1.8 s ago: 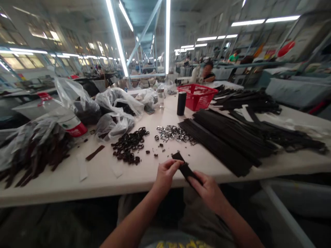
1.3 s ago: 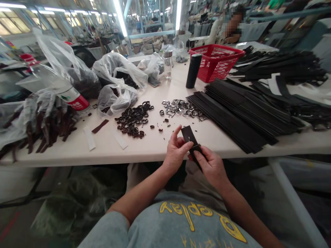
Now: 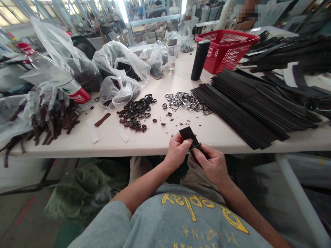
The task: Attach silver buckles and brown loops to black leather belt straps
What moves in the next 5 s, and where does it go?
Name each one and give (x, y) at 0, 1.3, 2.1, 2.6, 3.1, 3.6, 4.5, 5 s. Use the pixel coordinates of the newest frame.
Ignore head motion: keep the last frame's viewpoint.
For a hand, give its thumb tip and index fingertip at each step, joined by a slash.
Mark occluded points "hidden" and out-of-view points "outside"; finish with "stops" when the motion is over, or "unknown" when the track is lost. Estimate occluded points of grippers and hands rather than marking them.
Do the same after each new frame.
black leather belt strap: (195, 147) (200, 164) (188, 123) (194, 120) (200, 118) (198, 115) (196, 115) (195, 115)
silver buckle: (195, 146) (191, 158) (189, 153) (193, 146) hidden hidden hidden hidden
brown leather loop: hidden hidden hidden hidden hidden (149, 116) (191, 126) (195, 126)
left hand: (193, 139)/(194, 135) (192, 164)/(190, 163) (192, 149)/(189, 152) (199, 150)/(195, 153) (203, 149)/(200, 148) (151, 119)/(153, 119) (193, 127)/(188, 129) (198, 129)/(193, 124)
right hand: (193, 149)/(193, 157) (202, 165)/(209, 174) (201, 141)/(199, 140) (195, 144)/(185, 144) (196, 137)/(191, 139) (197, 129)/(195, 133) (196, 130)/(194, 135) (195, 133)/(193, 138)

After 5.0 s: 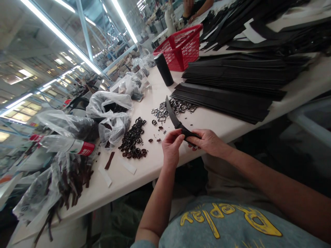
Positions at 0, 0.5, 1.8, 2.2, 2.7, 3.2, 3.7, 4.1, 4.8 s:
black leather belt strap: (176, 123) (178, 123) (177, 121) (178, 119) (174, 128) (167, 127) (164, 129) (167, 129) (207, 71)
brown leather loop: (182, 132) (186, 134) (185, 136) (188, 133) hidden hidden hidden hidden hidden
left hand: (184, 135)/(180, 131) (191, 138)/(188, 132) (189, 137)/(193, 139) (190, 133)/(186, 138) (171, 125)/(178, 125) (182, 133)/(185, 130) (181, 134)/(182, 128) (187, 134)/(191, 130) (178, 140)/(179, 135)
right hand: (184, 139)/(188, 142) (186, 141)/(187, 142) (188, 139)/(188, 141) (189, 134)/(191, 139) (185, 141)/(189, 145) (184, 138)/(186, 142) (184, 140)/(184, 142) (185, 140)/(180, 135) (225, 87)/(227, 91)

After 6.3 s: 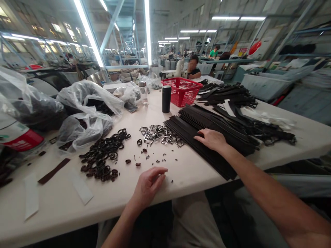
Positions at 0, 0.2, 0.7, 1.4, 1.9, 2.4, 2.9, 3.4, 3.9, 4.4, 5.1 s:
black leather belt strap: (202, 141) (202, 141) (193, 141) (166, 206) (153, 216) (158, 220) (161, 219) (157, 212) (166, 204) (171, 196) (176, 200)
brown leather loop: hidden hidden hidden hidden hidden hidden hidden hidden (105, 170) (124, 164) (152, 186)
left hand: (163, 175)/(168, 172) (163, 175)/(168, 172) (164, 174)/(168, 171) (141, 201)/(142, 182) (138, 213)/(139, 190) (149, 223)/(153, 220) (151, 217)/(153, 216) (134, 212)/(138, 213) (102, 174)/(108, 173) (121, 163)/(119, 166) (154, 180)/(154, 174)
right hand: (195, 136)/(197, 134) (192, 136)/(197, 136) (194, 135)/(196, 136) (179, 206)/(176, 192) (150, 220)/(148, 210) (151, 220)/(153, 222) (152, 217)/(153, 218) (154, 211)/(155, 210) (160, 205)/(160, 201) (164, 195)/(164, 192) (169, 196)/(168, 197)

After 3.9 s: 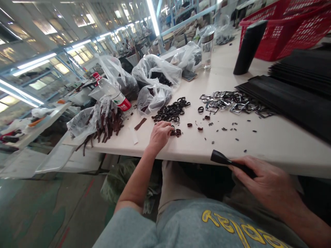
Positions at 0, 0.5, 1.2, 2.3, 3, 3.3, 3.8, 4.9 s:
black leather belt strap: (241, 167) (249, 161) (262, 165) (245, 165) (244, 162) (246, 162) (273, 148) (271, 143)
brown leather loop: (172, 128) (191, 124) (226, 146) (224, 153) (227, 153) (231, 155) hidden hidden
left hand: (171, 131)/(175, 131) (189, 123)/(187, 126) (230, 140)/(226, 137) (228, 146)/(238, 144) (234, 149)/(224, 142) (239, 149)/(227, 143) (211, 120)/(212, 121) (228, 135)/(232, 130)
right hand: (232, 165)/(230, 163) (239, 159)/(236, 157) (250, 160)/(247, 161) (244, 165)/(238, 167) (234, 162)/(235, 152) (239, 162)/(237, 153) (261, 146)/(261, 144) (262, 143)/(259, 139)

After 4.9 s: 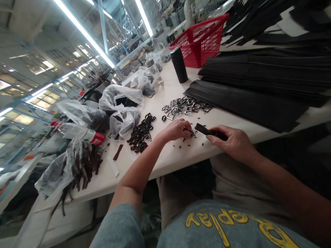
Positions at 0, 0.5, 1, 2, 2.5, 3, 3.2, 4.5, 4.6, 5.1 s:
black leather belt strap: (213, 134) (213, 134) (212, 133) (211, 153) (209, 153) (207, 153) (206, 154) stops
silver buckle: (190, 132) (184, 133) (183, 138) (196, 143) (197, 140) (199, 143) (199, 144) (200, 150) stops
left hand: (189, 136)/(191, 130) (185, 139)/(185, 132) (187, 135)/(185, 135) (191, 132)/(201, 133) (195, 141)/(194, 139) (200, 146)/(198, 143) (200, 147)/(198, 144) (200, 153)/(200, 150) (196, 150)/(201, 148) (200, 152)/(202, 146)
right hand: (208, 135)/(207, 132) (208, 135)/(207, 132) (209, 134)/(210, 132) (207, 150)/(204, 151) (202, 149)/(201, 150) (203, 156)/(199, 158) (198, 155)/(198, 159) (199, 158)/(203, 163) stops

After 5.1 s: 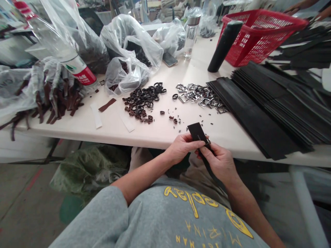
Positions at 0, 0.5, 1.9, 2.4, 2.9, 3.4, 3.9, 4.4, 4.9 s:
black leather belt strap: (205, 148) (204, 147) (195, 152) (210, 130) (223, 109) (202, 116) (206, 114) (205, 111) (214, 104)
silver buckle: (205, 141) (204, 143) (195, 146) hidden hidden hidden hidden hidden hidden
brown leather loop: hidden hidden hidden hidden hidden (199, 130) (204, 129) (204, 121) (215, 112)
left hand: (206, 144)/(206, 140) (205, 137)/(199, 134) (198, 147)/(192, 148) (180, 159)/(180, 156) (194, 147)/(193, 151) (202, 145)/(199, 145) (203, 146)/(200, 146) (205, 142)/(200, 143) (162, 107)/(162, 108)

